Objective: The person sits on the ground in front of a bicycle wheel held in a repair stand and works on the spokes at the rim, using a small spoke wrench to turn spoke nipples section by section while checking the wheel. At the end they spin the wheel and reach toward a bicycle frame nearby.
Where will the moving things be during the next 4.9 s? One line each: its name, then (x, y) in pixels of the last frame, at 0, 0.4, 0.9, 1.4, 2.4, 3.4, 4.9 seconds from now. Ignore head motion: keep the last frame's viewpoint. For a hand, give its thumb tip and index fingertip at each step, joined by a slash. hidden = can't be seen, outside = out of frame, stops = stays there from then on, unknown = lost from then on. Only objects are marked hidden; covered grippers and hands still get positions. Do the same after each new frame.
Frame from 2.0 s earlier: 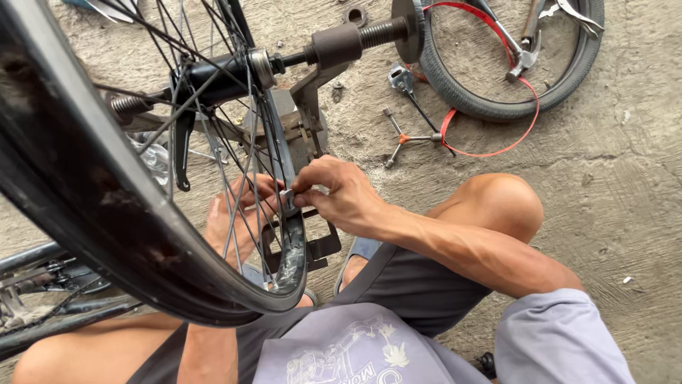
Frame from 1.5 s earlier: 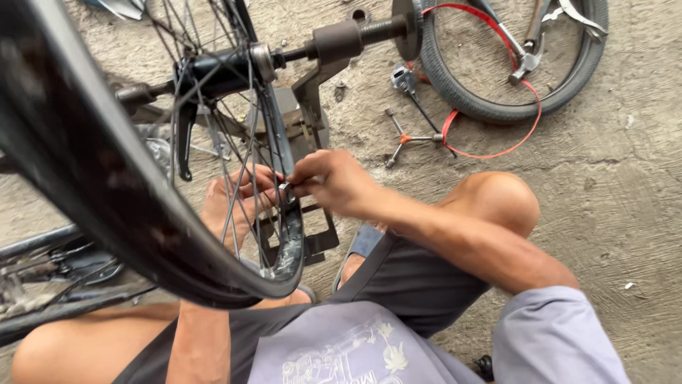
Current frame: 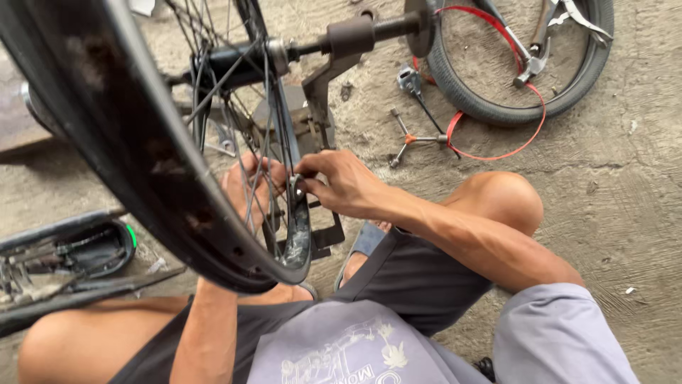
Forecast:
black spoked bicycle wheel: (234, 66) (231, 74) (227, 73) (223, 70) (221, 72) (223, 73) (228, 75)
small round silver spoke wrench: (296, 188) (314, 161) (307, 199) (287, 205) (279, 197) (281, 202) (291, 204)
left hand: (284, 165)/(280, 171) (280, 177)/(283, 182) (260, 169)/(268, 169) (277, 186)/(281, 166) (291, 213)/(282, 168) (278, 206)/(283, 173) (283, 198)/(284, 192)
right hand: (304, 187)/(297, 178) (325, 173)/(329, 166) (321, 202)/(318, 190) (299, 205)/(293, 192) (291, 197)/(279, 184) (295, 210)/(290, 196) (302, 215)/(305, 194)

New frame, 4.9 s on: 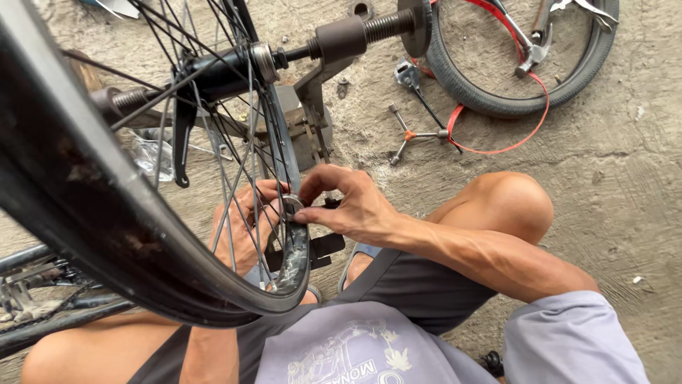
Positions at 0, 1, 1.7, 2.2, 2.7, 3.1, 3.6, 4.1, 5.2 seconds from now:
small round silver spoke wrench: (290, 207) (292, 202) (288, 200) (290, 191) (286, 184) (292, 192) (290, 192) (310, 156) (288, 197)
left hand: (282, 201)/(282, 194) (235, 196)/(274, 193) (276, 205)/(274, 198) (299, 204)/(281, 196) (308, 196)/(273, 187) (293, 193)/(284, 185) (263, 162)/(278, 179) (274, 191)/(273, 187) (279, 199)/(279, 196)
right hand: (301, 218)/(304, 196) (302, 211)/(303, 191) (309, 196)/(310, 194) (309, 189)/(293, 190) (286, 201)/(274, 184) (300, 212)/(300, 190) (297, 199)/(288, 182) (322, 164)/(310, 149) (305, 190)/(297, 187)

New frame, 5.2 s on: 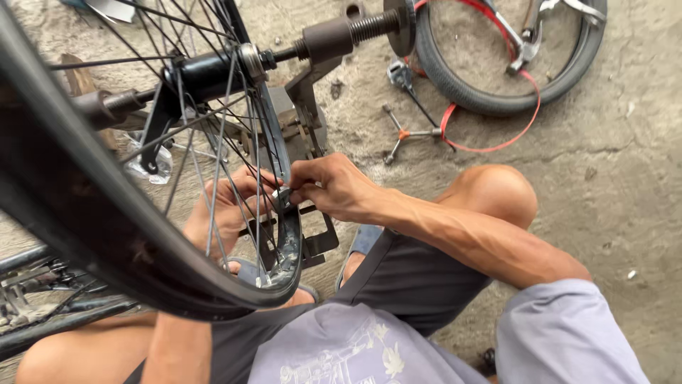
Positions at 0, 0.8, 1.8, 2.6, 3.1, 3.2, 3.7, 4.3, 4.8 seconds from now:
small round silver spoke wrench: (282, 198) (284, 196) (275, 204) (281, 199) (306, 170) (296, 197) (287, 198) (286, 200) (285, 193)
left hand: (274, 200)/(274, 197) (270, 184)/(270, 180) (266, 207)/(265, 194) (270, 182)/(261, 162) (269, 182)/(275, 179) (270, 192)/(277, 184) (274, 195)/(279, 188) (282, 206)/(286, 188) (293, 205)/(275, 192)
right hand: (300, 191)/(292, 187) (294, 208)/(290, 189) (293, 219)/(287, 201) (293, 205)/(292, 193) (318, 183)/(315, 165) (313, 211)/(303, 191) (296, 208)/(301, 191) (302, 194)/(300, 183) (293, 191)/(291, 186)

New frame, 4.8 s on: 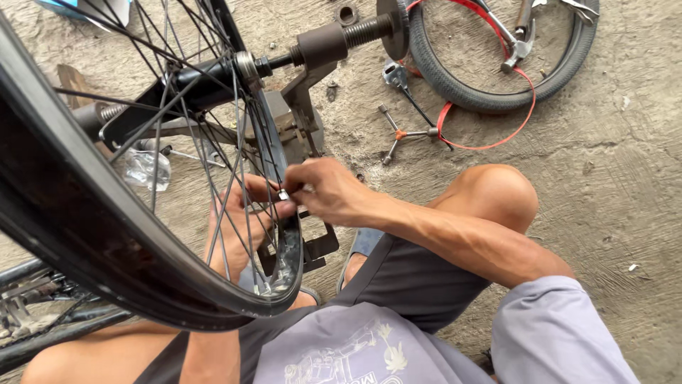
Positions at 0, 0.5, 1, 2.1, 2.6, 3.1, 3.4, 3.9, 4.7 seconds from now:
left hand: (292, 208)/(274, 196) (292, 205)/(269, 191) (293, 209)/(274, 200) (276, 195)/(280, 195) (294, 204)/(279, 198) (300, 210)/(269, 194) (241, 193)/(275, 185) (297, 210)/(283, 197) (260, 186)/(259, 188)
right hand: (292, 194)/(289, 189) (297, 200)/(283, 196) (306, 219)/(282, 190) (300, 216)/(294, 196) (294, 229)/(285, 194) (287, 210)/(290, 197) (300, 213)/(295, 192) (304, 190)/(316, 178) (294, 201)/(279, 193)

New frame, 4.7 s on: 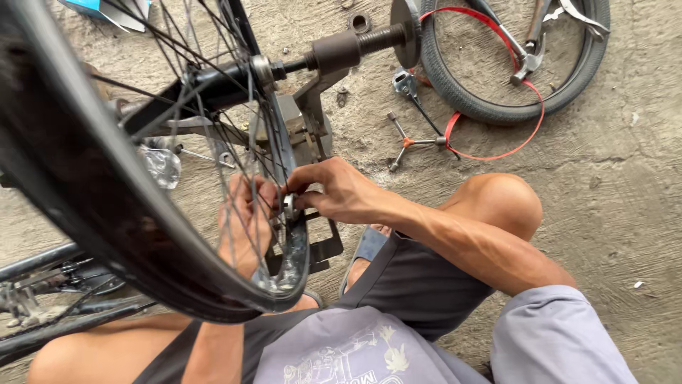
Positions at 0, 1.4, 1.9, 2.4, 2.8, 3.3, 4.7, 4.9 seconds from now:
black spoked bicycle wheel: (222, 85) (223, 87) (217, 87) (226, 91) (273, 78) (283, 71) (222, 88) (224, 86)
left hand: (269, 187)/(268, 189) (270, 195)/(275, 197) (281, 226)/(280, 206) (273, 206)/(280, 202) (306, 184)/(300, 184) (294, 154)/(292, 156) (283, 222)/(283, 213) (286, 220)/(282, 211)
right hand: (302, 204)/(287, 195) (292, 217)/(296, 200) (296, 219)/(297, 204) (300, 221)/(297, 204) (307, 184)/(302, 170) (324, 182)/(310, 174) (311, 198)/(302, 192) (313, 194)/(301, 193)

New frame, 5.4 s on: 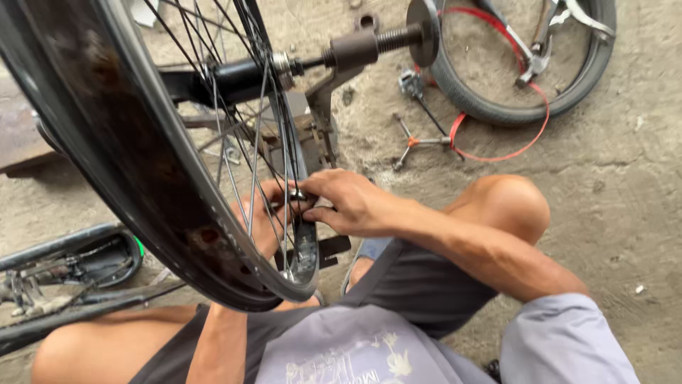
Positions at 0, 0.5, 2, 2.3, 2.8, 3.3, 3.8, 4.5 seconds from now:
small round silver spoke wrench: (298, 196) (298, 203) (291, 211) (290, 209) (293, 204) stops
left hand: (297, 204)/(292, 187) (296, 209)/(283, 200) (280, 199)/(280, 193) (284, 216)/(283, 212) (288, 214)/(288, 192) (292, 200)/(297, 178) (285, 190)/(292, 174) (283, 192)/(288, 184)
right hand: (310, 216)/(300, 190) (306, 195)/(302, 194) (306, 221)/(297, 198) (304, 209)/(299, 193) (306, 207)/(296, 194) (302, 215)/(293, 199) (300, 207)/(295, 193) (298, 211)/(303, 193)

